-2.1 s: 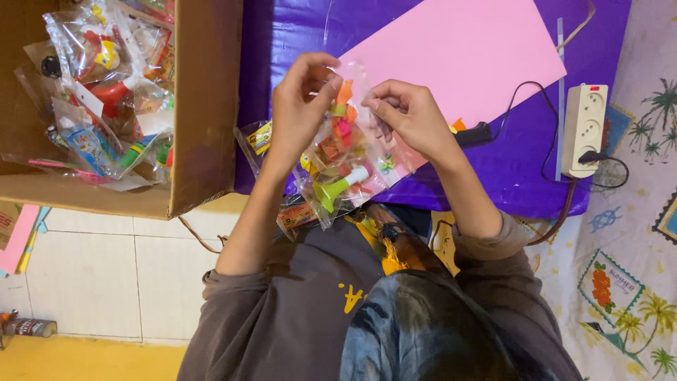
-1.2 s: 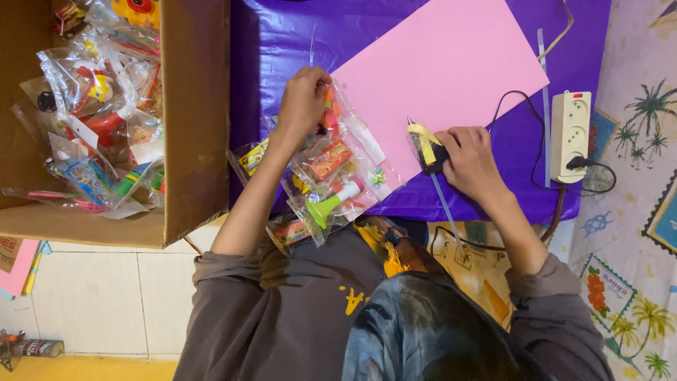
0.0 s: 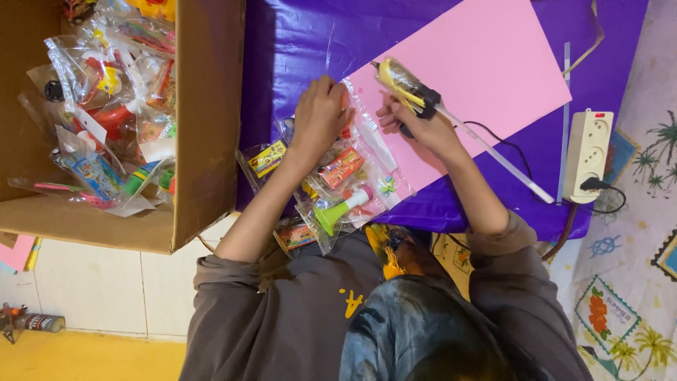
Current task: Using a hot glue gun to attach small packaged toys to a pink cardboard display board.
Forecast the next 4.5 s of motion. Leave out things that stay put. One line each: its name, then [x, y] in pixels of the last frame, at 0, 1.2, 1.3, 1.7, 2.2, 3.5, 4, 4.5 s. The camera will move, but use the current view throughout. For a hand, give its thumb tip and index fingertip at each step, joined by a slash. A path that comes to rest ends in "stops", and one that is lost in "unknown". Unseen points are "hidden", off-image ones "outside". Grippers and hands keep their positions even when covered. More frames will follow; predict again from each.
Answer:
hot glue gun: [406, 88] [395, 76] [390, 73] [378, 77] [368, 80] [366, 88] [369, 90] [370, 93]
left hand: [349, 113]/[341, 93] [349, 101]/[354, 96] [348, 102]/[353, 96] [348, 105]/[353, 98] [348, 106]/[352, 99] [340, 105]/[351, 95] [341, 101]/[347, 99] [339, 100]/[343, 108]
right hand: [387, 104]/[384, 107] [395, 103]/[397, 102] [396, 100]/[396, 91] [390, 97]/[390, 86] [380, 99]/[387, 92] [363, 91]/[394, 91] [374, 93]/[398, 92] [388, 99]/[393, 97]

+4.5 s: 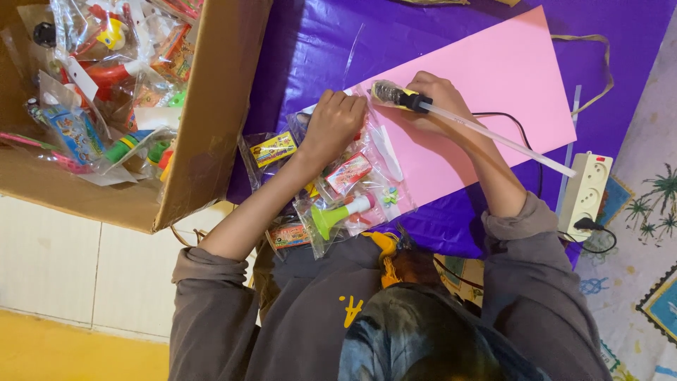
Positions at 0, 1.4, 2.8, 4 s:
hot glue gun: [400, 96] [432, 94] [430, 102] [430, 101]
left hand: [354, 103]/[357, 112] [363, 106]/[366, 99] stops
right hand: [403, 110]/[408, 109] [429, 117]/[439, 110] [416, 123]/[427, 114] [416, 128]/[431, 111]

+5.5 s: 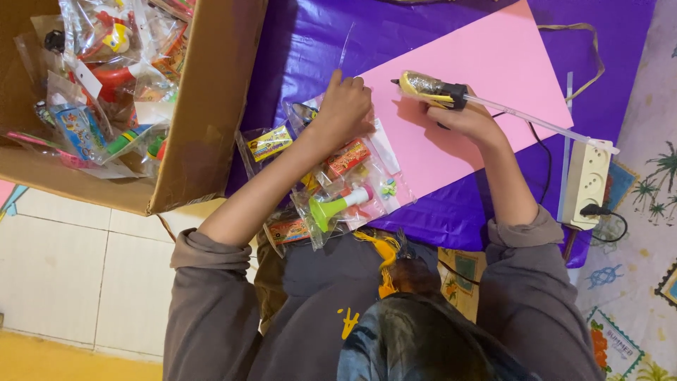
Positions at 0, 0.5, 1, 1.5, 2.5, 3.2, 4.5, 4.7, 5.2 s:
hot glue gun: [432, 91] [429, 96] [430, 95] [431, 94] [397, 92] [394, 90] [397, 95] [398, 96] [401, 101]
clear packet with orange and pink toy: [358, 116] [358, 114] [359, 111] [352, 113] [346, 107] stops
left hand: [372, 130]/[363, 97] [373, 134]/[362, 104] [365, 130]/[363, 102] [361, 100]/[362, 88] [351, 76]/[346, 82] [350, 76]/[342, 82] [351, 77]/[343, 83] [352, 78]/[344, 84] [355, 84]/[353, 87]
right hand: [416, 115]/[431, 103] [414, 118]/[430, 103] [417, 119]/[433, 106] [418, 117]/[431, 106] [406, 106]/[416, 107] [403, 104]/[414, 105] [406, 107]/[420, 108] [408, 109]/[422, 109] [408, 117]/[421, 120]

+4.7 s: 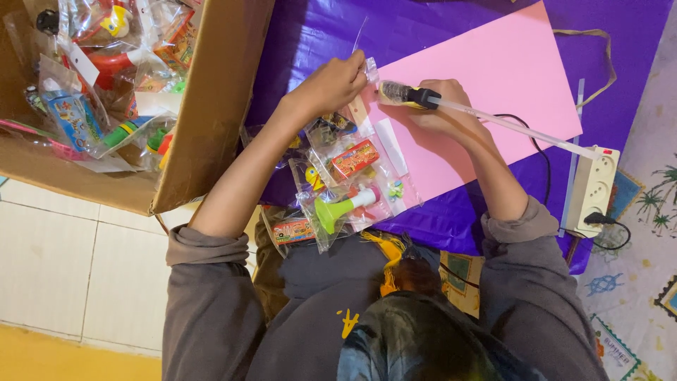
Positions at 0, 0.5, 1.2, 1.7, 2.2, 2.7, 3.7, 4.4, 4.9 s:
hot glue gun: [408, 95] [412, 101] [442, 103] [443, 109] [443, 110] [443, 111] [443, 104] [426, 109] [413, 103]
clear packet with orange and pink toy: [355, 105] [359, 106] [366, 109] [368, 113] [368, 112] [368, 114] [368, 111] [360, 111] [359, 108]
left hand: [363, 75]/[355, 81] [367, 81]/[364, 84] [369, 118]/[369, 93] [370, 125]/[368, 91] [374, 121]/[367, 100] [373, 112]/[365, 106] [379, 122]/[367, 102] [372, 79]/[350, 89] [367, 74]/[349, 78]
right hand: [417, 109]/[433, 110] [419, 118]/[432, 121] [437, 124]/[445, 124] [433, 130]/[440, 127] [439, 128]/[431, 132] [438, 129]/[441, 130] [441, 125]/[445, 128] [430, 126]/[436, 127] [418, 113]/[430, 117]

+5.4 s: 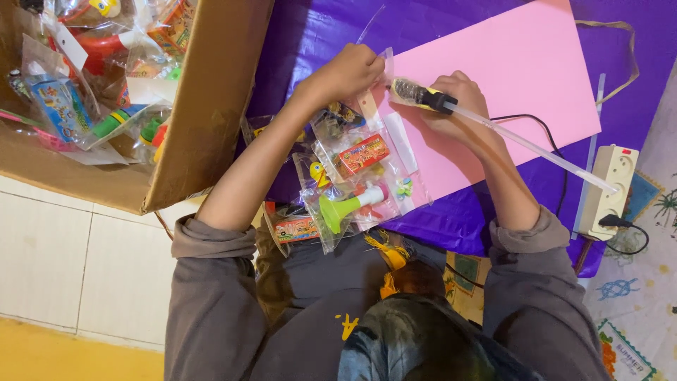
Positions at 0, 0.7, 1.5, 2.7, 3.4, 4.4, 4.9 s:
hot glue gun: [422, 96] [422, 98] [422, 101] [436, 104] [467, 101] [464, 108] [462, 110]
left hand: [377, 63]/[359, 65] [376, 65]/[359, 65] [377, 67]/[360, 70] [385, 80]/[366, 99] [387, 111]/[380, 97] [384, 116]/[381, 106] [391, 94]/[376, 95]
right hand: [427, 105]/[438, 112] [429, 109]/[440, 113] [430, 111]/[443, 117] [446, 117]/[457, 119] [464, 121]/[455, 119] [458, 134]/[468, 125] [460, 130]/[463, 127]

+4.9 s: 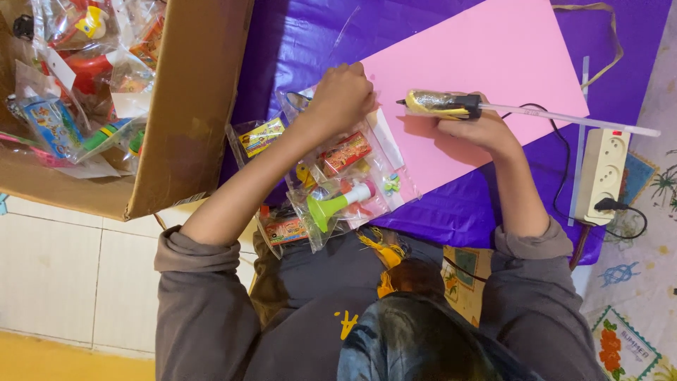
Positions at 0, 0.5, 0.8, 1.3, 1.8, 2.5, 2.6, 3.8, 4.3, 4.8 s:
hot glue gun: [442, 105] [413, 105] [409, 103] [409, 104] [411, 108] [407, 116] [407, 118] [449, 108] [448, 112] [415, 120]
left hand: [373, 95]/[359, 96] [369, 80]/[353, 101] [363, 85]/[353, 100] [365, 83]/[353, 102] [367, 83]/[357, 102] [368, 94]/[362, 106] [371, 96]/[365, 105] [373, 119]/[375, 111] [371, 114]/[373, 112] [369, 102]/[367, 104]
right hand: [442, 125]/[445, 122] [416, 116]/[434, 120] [412, 113]/[430, 117] [403, 113]/[430, 118] [411, 117]/[435, 121] [418, 125]/[427, 126] [424, 128]/[427, 125] [446, 128]/[455, 127] [441, 129]/[451, 129] [416, 132]/[424, 131]

